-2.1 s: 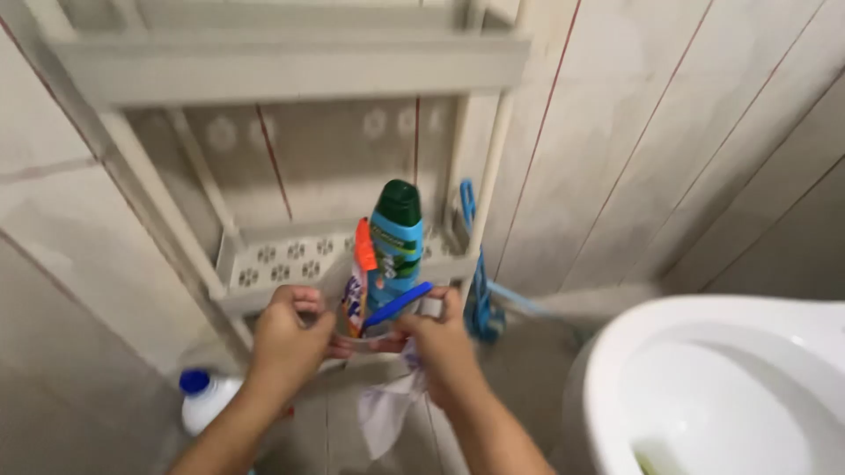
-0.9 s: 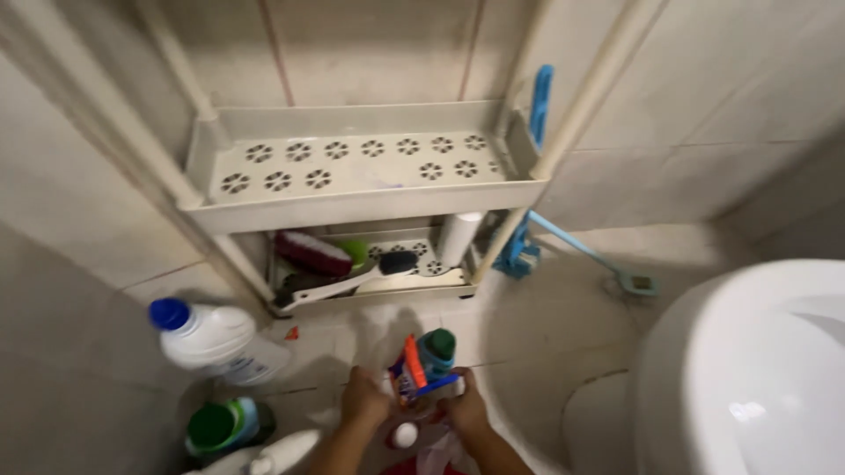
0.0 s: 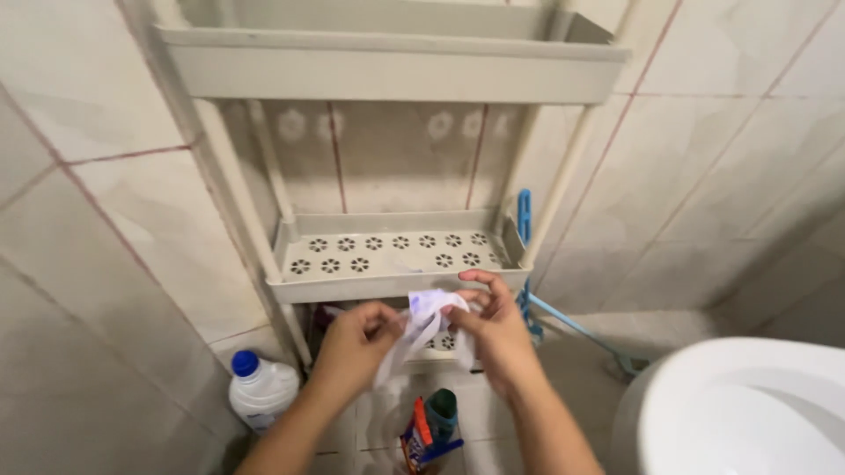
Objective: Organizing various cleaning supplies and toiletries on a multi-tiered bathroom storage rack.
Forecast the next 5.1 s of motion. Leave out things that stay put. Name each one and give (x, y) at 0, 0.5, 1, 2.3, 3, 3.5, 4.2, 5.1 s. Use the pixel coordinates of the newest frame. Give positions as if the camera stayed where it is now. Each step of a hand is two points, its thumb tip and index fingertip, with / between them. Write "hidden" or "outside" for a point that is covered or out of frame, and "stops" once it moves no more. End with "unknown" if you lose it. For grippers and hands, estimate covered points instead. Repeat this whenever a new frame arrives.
white and purple wiping cloth: (429, 323) (351, 216) (324, 236) (308, 235) (374, 256) (288, 244) hidden (366, 257)
left hand: (404, 323)/(403, 327) (360, 215)/(349, 224) (389, 239)/(330, 233) (363, 246)/(319, 237) (304, 241)/(309, 229) (243, 224)/(219, 218) (250, 226)/(226, 223) (250, 228)/(225, 225)
right hand: (454, 311)/(464, 278) (458, 254)/(448, 244) (458, 269)/(448, 245) (458, 269)/(450, 241) (391, 271)/(382, 252) (282, 256)/(287, 258) (461, 269)/(460, 268) (359, 246)/(348, 242)

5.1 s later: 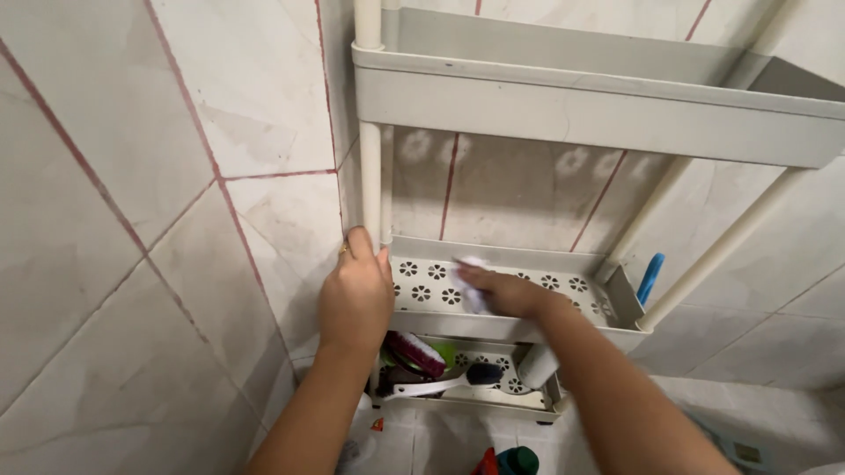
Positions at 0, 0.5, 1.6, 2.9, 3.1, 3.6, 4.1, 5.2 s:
white and purple wiping cloth: (471, 286) (574, 277) hidden (458, 305) (424, 282) hidden hidden (473, 272)
right hand: (467, 274)/(452, 268) (532, 311)/(535, 305) (483, 307)/(484, 309) (472, 315)/(466, 310) (431, 277)/(423, 270) (572, 304)/(577, 302) (472, 303)/(471, 300) (479, 292)/(458, 266)

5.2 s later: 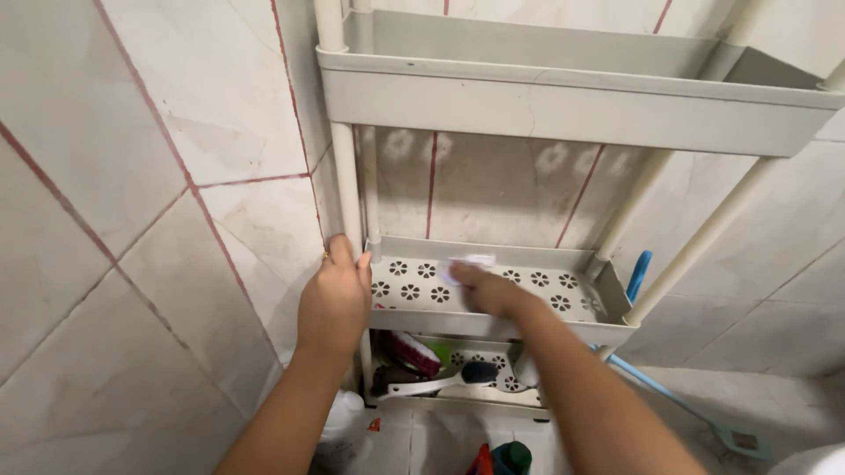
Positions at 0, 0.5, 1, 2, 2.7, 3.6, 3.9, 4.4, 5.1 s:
white and purple wiping cloth: (462, 268) (471, 288) (481, 311) (578, 327) (377, 301) hidden hidden (540, 267) (548, 295)
left hand: (368, 256)/(344, 255) (367, 255)/(346, 254) (370, 255)/(347, 252) (368, 256)/(346, 254) (369, 255)/(346, 256) (402, 253)/(401, 251) (429, 271)/(425, 270) (528, 266)/(520, 272) (401, 306)/(400, 305)
right hand: (468, 288)/(447, 262) (510, 306)/(532, 315) (490, 327)/(483, 315) (603, 343)/(583, 325) (382, 318)/(377, 285) (548, 343)/(578, 339) (551, 344)/(578, 338) (547, 341)/(568, 327) (544, 339)/(571, 332)

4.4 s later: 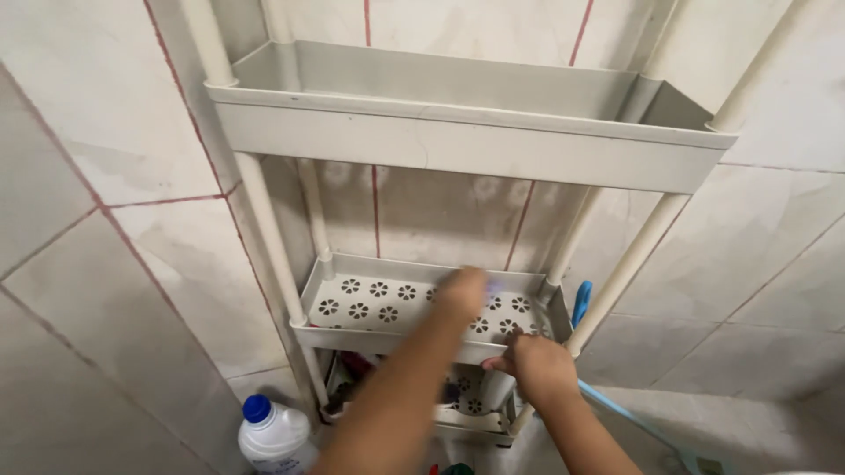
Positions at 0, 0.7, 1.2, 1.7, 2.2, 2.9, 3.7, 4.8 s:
white and purple wiping cloth: (490, 285) (487, 315) (485, 345) (373, 328) (403, 337) (449, 351) outside outside
left hand: (476, 284)/(471, 290) (340, 325)/(344, 324) (489, 351)/(483, 342) (369, 319)/(377, 328) (387, 344)/(384, 338) (428, 371)/(453, 353) outside outside
right hand: (484, 363)/(509, 348) (483, 360)/(513, 353) (484, 362)/(512, 348) (484, 363)/(515, 358) (486, 365)/(518, 355) (490, 366)/(518, 351) (432, 460)/(409, 440) outside

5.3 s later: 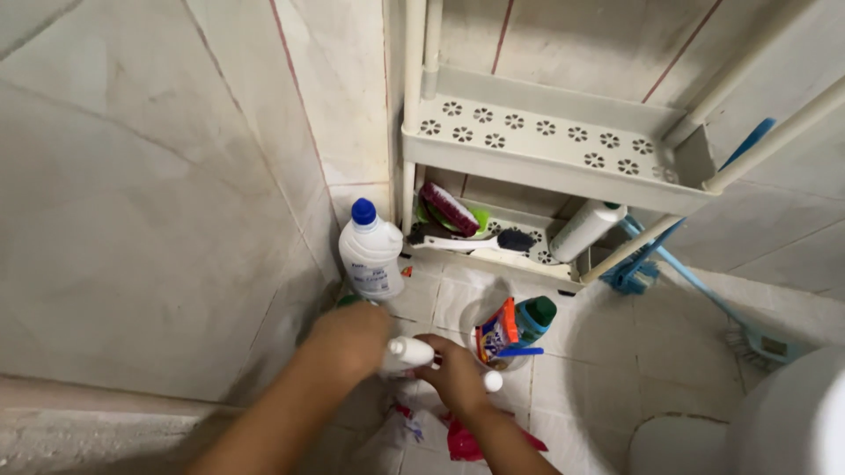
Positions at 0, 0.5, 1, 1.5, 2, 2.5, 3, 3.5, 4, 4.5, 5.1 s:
tall white pump bottle: (351, 354) (362, 353) (358, 356) (355, 360) (501, 33) outside outside (480, 6) (466, 30) stops
tall white pump bottle: (408, 355) (409, 353) (408, 350) (404, 351) hidden hidden hidden hidden hidden hidden (428, 355)
left hand: (375, 344)/(377, 340) (344, 336)/(345, 333) (343, 335)/(346, 331) (359, 304)/(367, 297) outside outside outside (467, 2)/outside (422, 175)/(438, 123) unknown
right hand: (408, 374)/(411, 341) (413, 370)/(418, 335) (418, 369)/(418, 332) (392, 377)/(409, 291) (414, 165)/(517, 61) (469, 17)/outside (506, 25)/(461, 41) (436, 60)/(442, 43) (468, 140)/(481, 89) (450, 344)/(445, 287) (438, 383)/(427, 345)

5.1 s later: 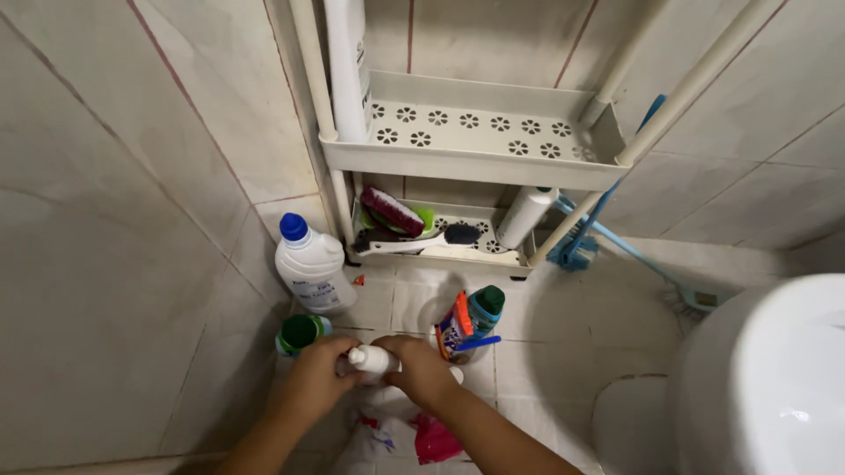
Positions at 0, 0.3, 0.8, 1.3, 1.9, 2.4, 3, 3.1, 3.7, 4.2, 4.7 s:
tall white pump bottle: (374, 362) (374, 356) (401, 213) (434, 49) (376, 46) (366, 39) (386, 42) (389, 77) stops
left hand: (362, 381)/(361, 347) (365, 372)/(360, 339) (396, 259)/(368, 180) (442, 103)/outside (363, 56)/(349, 12) (353, 61)/(335, 26) (366, 141)/(350, 93) (370, 154)/(351, 104) (418, 259)/(415, 235) (429, 417)/(432, 366) (442, 387)/(449, 359)
right hand: (386, 387)/(371, 352) (379, 380)/(373, 348) (407, 252)/(418, 193) (424, 83)/(453, 0) (371, 53)/(390, 2) (366, 75)/(391, 14) (428, 148)/(440, 96) (436, 161)/(447, 105) (500, 264)/(502, 241) (485, 414)/(477, 387) (459, 387)/(452, 358)

